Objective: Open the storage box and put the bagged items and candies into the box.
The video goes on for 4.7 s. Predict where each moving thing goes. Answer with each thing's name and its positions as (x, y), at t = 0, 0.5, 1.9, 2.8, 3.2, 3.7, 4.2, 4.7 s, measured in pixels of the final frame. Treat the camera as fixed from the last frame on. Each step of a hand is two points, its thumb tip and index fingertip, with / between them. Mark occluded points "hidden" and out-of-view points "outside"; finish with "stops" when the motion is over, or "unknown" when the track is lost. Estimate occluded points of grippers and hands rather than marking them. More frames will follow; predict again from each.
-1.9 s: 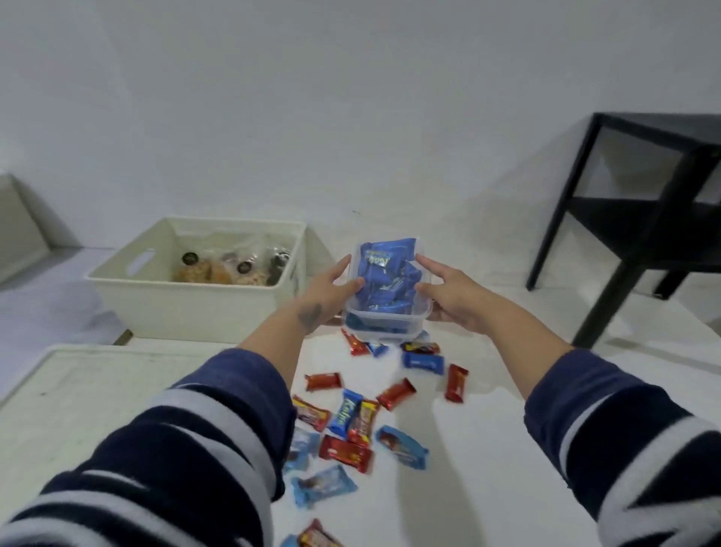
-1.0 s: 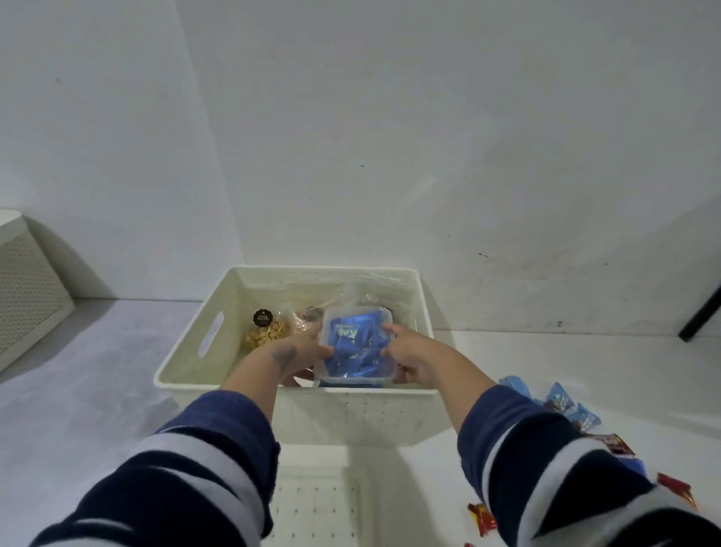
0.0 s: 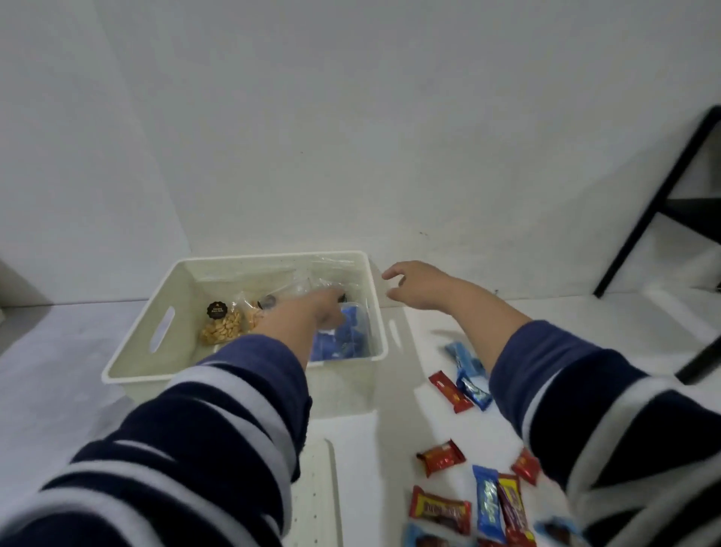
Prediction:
bunch of mostly light blue candies: (434, 536) (434, 536) outside (430, 511) (437, 537) (405, 498) (284, 374) (225, 292)
bunch of mostly red candies: (504, 505) (504, 505) (501, 505) (491, 495) (514, 519) (552, 451) (422, 340) (267, 301)
left hand: (341, 319)/(339, 296) (464, 387)/(455, 356) outside/(452, 514) (489, 536)/(455, 487) outside/(462, 532) (483, 546)/(458, 528) (321, 401)/(296, 383) (220, 284)/(211, 282)
right hand: (391, 291)/(383, 275) (528, 412)/(512, 383) outside/(489, 468) (498, 515)/(482, 474) (542, 539)/(520, 507) (573, 460)/(573, 467) (426, 341)/(423, 330) (251, 288)/(263, 299)

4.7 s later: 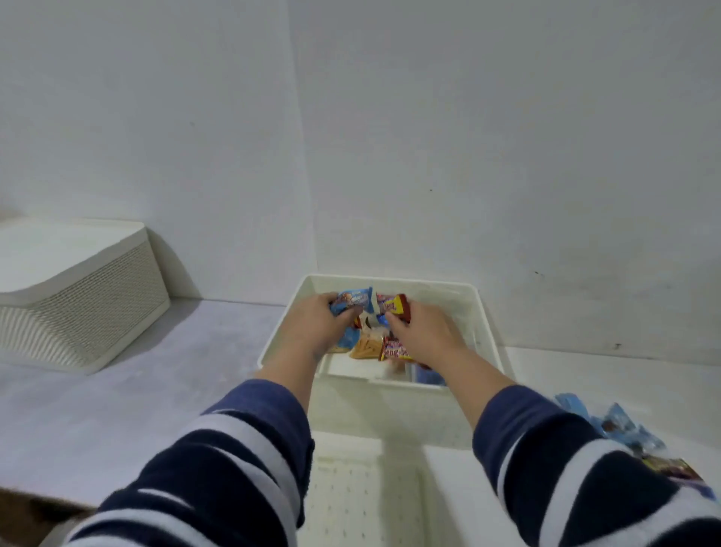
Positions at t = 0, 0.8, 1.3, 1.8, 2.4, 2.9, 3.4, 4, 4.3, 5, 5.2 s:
bunch of mostly light blue candies: (351, 310) (334, 364) stops
bunch of mostly red candies: (393, 324) (373, 370) stops
bunch of red and blue candies: (579, 448) (579, 448) (579, 448) (579, 448) (579, 448) (588, 446) (578, 462) (577, 474) (572, 447) (424, 278) (366, 305)
bunch of blue and brown candies: (644, 449) (644, 449) (644, 449) (644, 449) (644, 449) (633, 449) (654, 479) (640, 486) (646, 466) (476, 310) (401, 328)
left hand: (362, 304)/(350, 301) (358, 327)/(338, 314) (446, 344)/(432, 339) (623, 427)/(611, 405) (635, 504)/(587, 444) (632, 482)/(598, 427) (625, 515)/(588, 461) (602, 493)/(579, 490) (590, 466)/(573, 458) (430, 282)/(412, 277) (371, 304)/(360, 307)
right hand: (386, 310)/(392, 321) (367, 313)/(371, 320) (471, 362)/(479, 352) (676, 457)/(695, 455) (702, 510)/(684, 465) (638, 481)/(609, 423) (664, 520)/(636, 456) (642, 513)/(654, 496) (648, 493)/(652, 471) (464, 328)/(476, 303) (389, 345)/(411, 331)

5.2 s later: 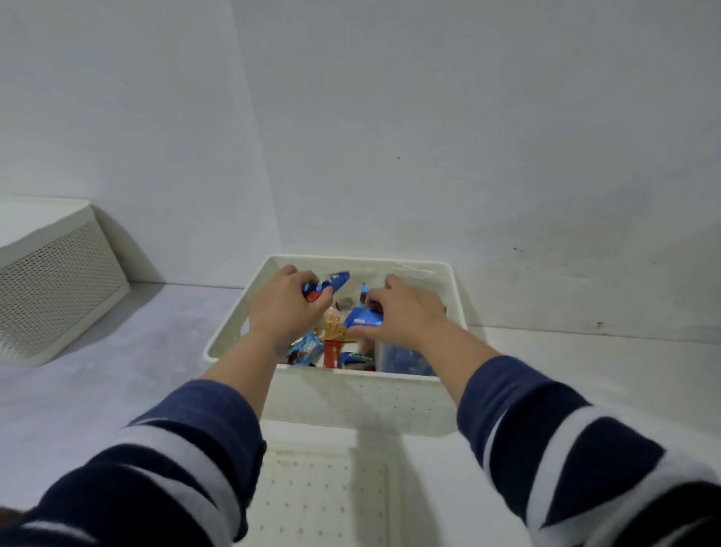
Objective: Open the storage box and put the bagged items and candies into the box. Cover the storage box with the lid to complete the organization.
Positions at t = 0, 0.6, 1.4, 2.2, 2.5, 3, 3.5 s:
perforated cream box lid: (315, 498) (315, 498) (315, 498) outside (246, 534) (298, 330) (358, 306)
bunch of red and blue candies: (324, 286) (294, 353) hidden hidden hidden hidden hidden
bunch of blue and brown candies: (364, 311) (344, 357) hidden hidden hidden hidden hidden
left hand: (330, 286)/(319, 288) (315, 290)/(310, 301) outside/(155, 522) outside outside (85, 461)/(91, 377) (232, 351)/(235, 316)
right hand: (348, 330)/(375, 314) (320, 334)/(329, 338) outside/(350, 526) outside outside (378, 442)/(421, 379) (422, 333)/(446, 307)

